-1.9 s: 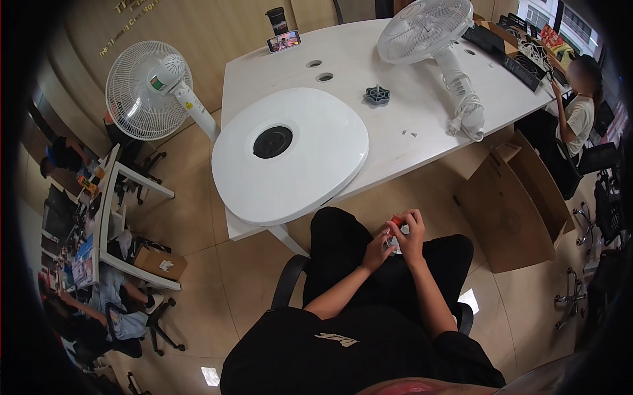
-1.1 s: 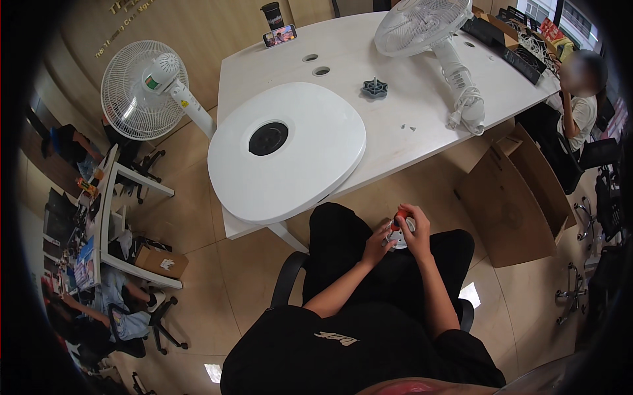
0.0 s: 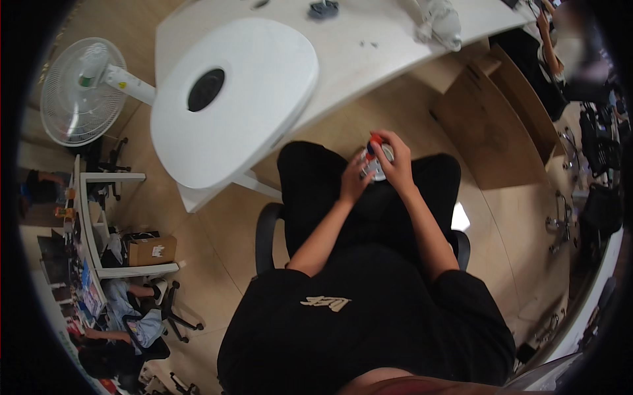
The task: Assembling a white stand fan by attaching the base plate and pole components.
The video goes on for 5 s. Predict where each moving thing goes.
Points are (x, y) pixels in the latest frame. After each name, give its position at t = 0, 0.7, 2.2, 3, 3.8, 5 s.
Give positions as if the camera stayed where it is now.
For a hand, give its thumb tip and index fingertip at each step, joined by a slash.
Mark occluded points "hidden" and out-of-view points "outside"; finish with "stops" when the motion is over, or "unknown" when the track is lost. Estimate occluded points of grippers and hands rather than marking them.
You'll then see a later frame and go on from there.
orange and blue screwdriver: (373, 147) (377, 148) (373, 150) (392, 198) stops
left hand: (373, 172)/(368, 158) (374, 172)/(368, 161) (368, 168)/(365, 163) (369, 166)/(361, 161) (371, 156)/(364, 153) (367, 58)/(363, 46)
right hand: (373, 145)/(374, 138) (376, 145)/(378, 134) (382, 146)/(374, 135) (381, 166)/(384, 161) (376, 168)/(372, 167) (375, 168)/(371, 169)

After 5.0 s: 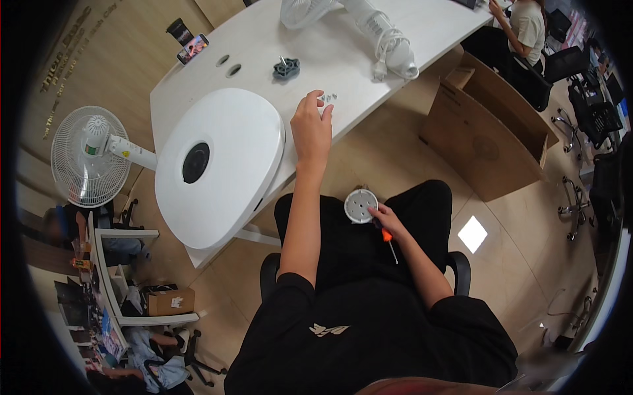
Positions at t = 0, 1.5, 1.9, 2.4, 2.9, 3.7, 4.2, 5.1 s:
orange and blue screwdriver: (386, 234) (385, 236) (386, 234) (386, 235) (386, 235) (385, 236) (389, 235) (432, 264)
white plastic fan column: (361, 205) (366, 203) (363, 203) (361, 211) (361, 206) (361, 206) (365, 203) (410, 203)
round perforated metal plate: (361, 206) (364, 206) (361, 206) (354, 192) (315, 107) (302, 86) stops
left hand: (330, 111)/(324, 99) (368, 217)/(359, 195) (366, 217)/(355, 200) (364, 206)/(342, 191) (328, 116)/(298, 100) (316, 89)/(283, 78) (343, 163)/(338, 152) (403, 201)/(418, 199)
right hand: (368, 207)/(364, 208) (371, 205)/(366, 209) (372, 204)/(366, 206) (370, 205)/(364, 206) (370, 205)/(367, 210) (369, 206)/(365, 209) (374, 205)/(370, 205) (414, 258)/(420, 222)

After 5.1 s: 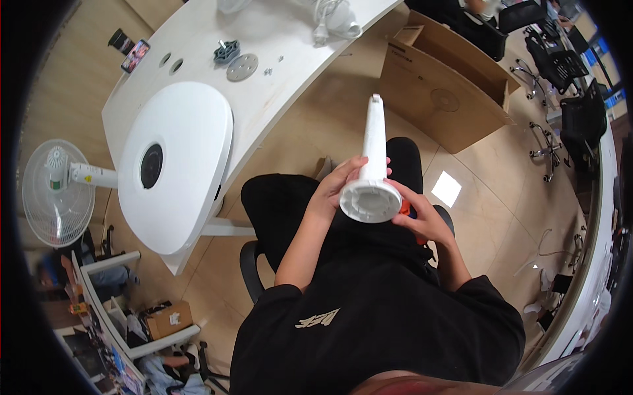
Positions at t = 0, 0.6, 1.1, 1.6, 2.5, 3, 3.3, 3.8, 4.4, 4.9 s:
orange and blue screwdriver: (410, 219) (417, 174) (362, 184) (354, 188) (348, 191) (356, 191) (341, 181) (322, 185) (328, 182) (328, 184)
white plastic fan column: (374, 161) (386, 137) (330, 167) (329, 183) (327, 190) (319, 198) (309, 202) (300, 204) (306, 200) (307, 202)
chrome extension tube: hidden (409, 19) (316, 112) (313, 133) (320, 158) (315, 166) (306, 172) (291, 182) (300, 175) (300, 177)
left hand: (366, 160)/(382, 157) (373, 208)/(376, 151) (356, 194)/(347, 173) (333, 205)/(317, 185) (315, 202)/(349, 195) (316, 212)/(335, 201) (312, 212)/(337, 206) (306, 217)/(334, 216) (307, 215)/(329, 210) (311, 218)/(342, 214)
right hand: (390, 216)/(388, 179) (400, 138)/(399, 113) (333, 192)/(326, 154) (324, 200)/(322, 169) (335, 206)/(324, 181) (333, 204)/(315, 176) (318, 196)/(295, 164) (304, 215)/(288, 185) (309, 207)/(297, 182) (309, 209)/(296, 183)

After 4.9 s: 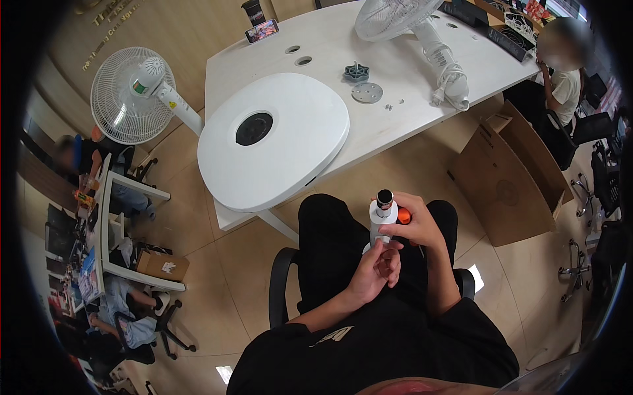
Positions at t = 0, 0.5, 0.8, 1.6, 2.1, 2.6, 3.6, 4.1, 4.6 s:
left hand: (375, 240)/(401, 248) (366, 238)/(398, 248) (370, 238)/(396, 248) (369, 237)/(407, 251) (376, 239)/(408, 252) (373, 238)/(395, 252) (375, 241)/(396, 243) (374, 250)/(401, 264) (394, 217)/(388, 197)

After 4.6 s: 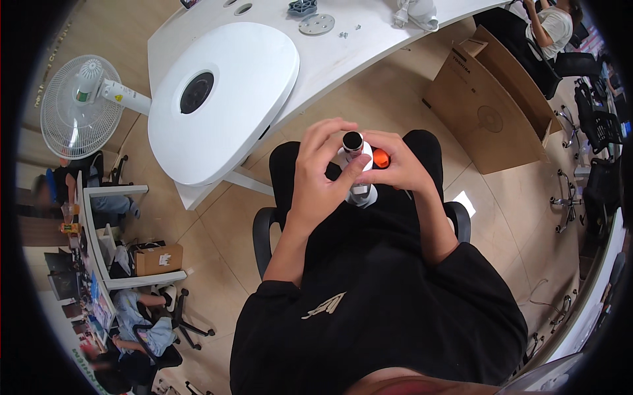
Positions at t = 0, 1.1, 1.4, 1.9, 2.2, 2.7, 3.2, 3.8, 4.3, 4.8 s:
orange and blue screwdriver: (382, 159) (378, 170) (380, 170) (386, 173) (384, 170) (384, 168) (381, 164) (384, 166) (395, 160) (394, 157)
white plastic fan column: (360, 176) (358, 186) (359, 185) (364, 185) (366, 187) (367, 184) (365, 181) (361, 179) (369, 175) (366, 171)
chrome extension tube: (353, 146) (341, 140) (355, 134) (366, 106) (346, 105) (331, 46) (333, 15) (291, 1) (304, 34) (306, 44)
left hand: (367, 157)/(356, 135) (354, 150)/(346, 123) (367, 136)/(357, 98) (379, 145)/(360, 93) (375, 160)/(365, 139) (377, 150)/(360, 112) (371, 133)/(358, 99) (340, 115)/(341, 90) (336, 74)/(335, 66) (329, 65)/(337, 67)
right hand: (355, 182)/(346, 143) (352, 196)/(344, 159) (355, 193)/(345, 151) (361, 184)/(354, 153) (358, 184)/(350, 145) (357, 181)/(350, 146) (356, 180)/(350, 144) (357, 178)/(351, 139) (368, 171)/(361, 135) (368, 171)/(360, 135)

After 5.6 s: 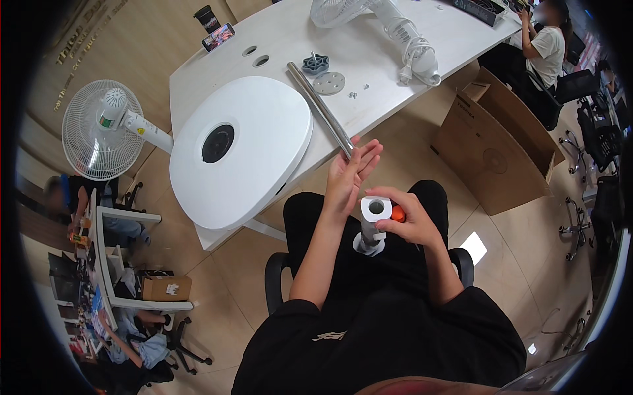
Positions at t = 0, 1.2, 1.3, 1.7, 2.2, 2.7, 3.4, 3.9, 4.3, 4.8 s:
orange and blue screwdriver: (398, 214) (398, 215) (398, 215) (406, 215) hidden hidden (435, 198) (419, 196) (395, 172) (391, 154)
white plastic fan column: (372, 227) (371, 228) (372, 228) (376, 229) (401, 240) (440, 238) (311, 59) (319, 63) (312, 63) (313, 69)
chrome extension tube: (321, 109) (309, 90) (308, 86) (305, 98) stops
left hand: (358, 149)/(363, 138) (344, 128)/(342, 124) (342, 126)/(340, 119) (369, 208)/(369, 193) (409, 291)/(434, 276) (442, 329)/(471, 371) (229, 85)/(125, 19) (227, 2)/(193, 1) (338, 86)/(301, 67) (342, 82)/(321, 74)
right hand: (374, 226)/(368, 195) (375, 229)/(369, 197) (374, 232)/(369, 198) (376, 237)/(375, 196) (424, 306)/(432, 299) (456, 352)/(468, 364) (409, 172)/(440, 115) (399, 170)/(424, 123) (366, 126)/(391, 104) (342, 101)/(384, 90)

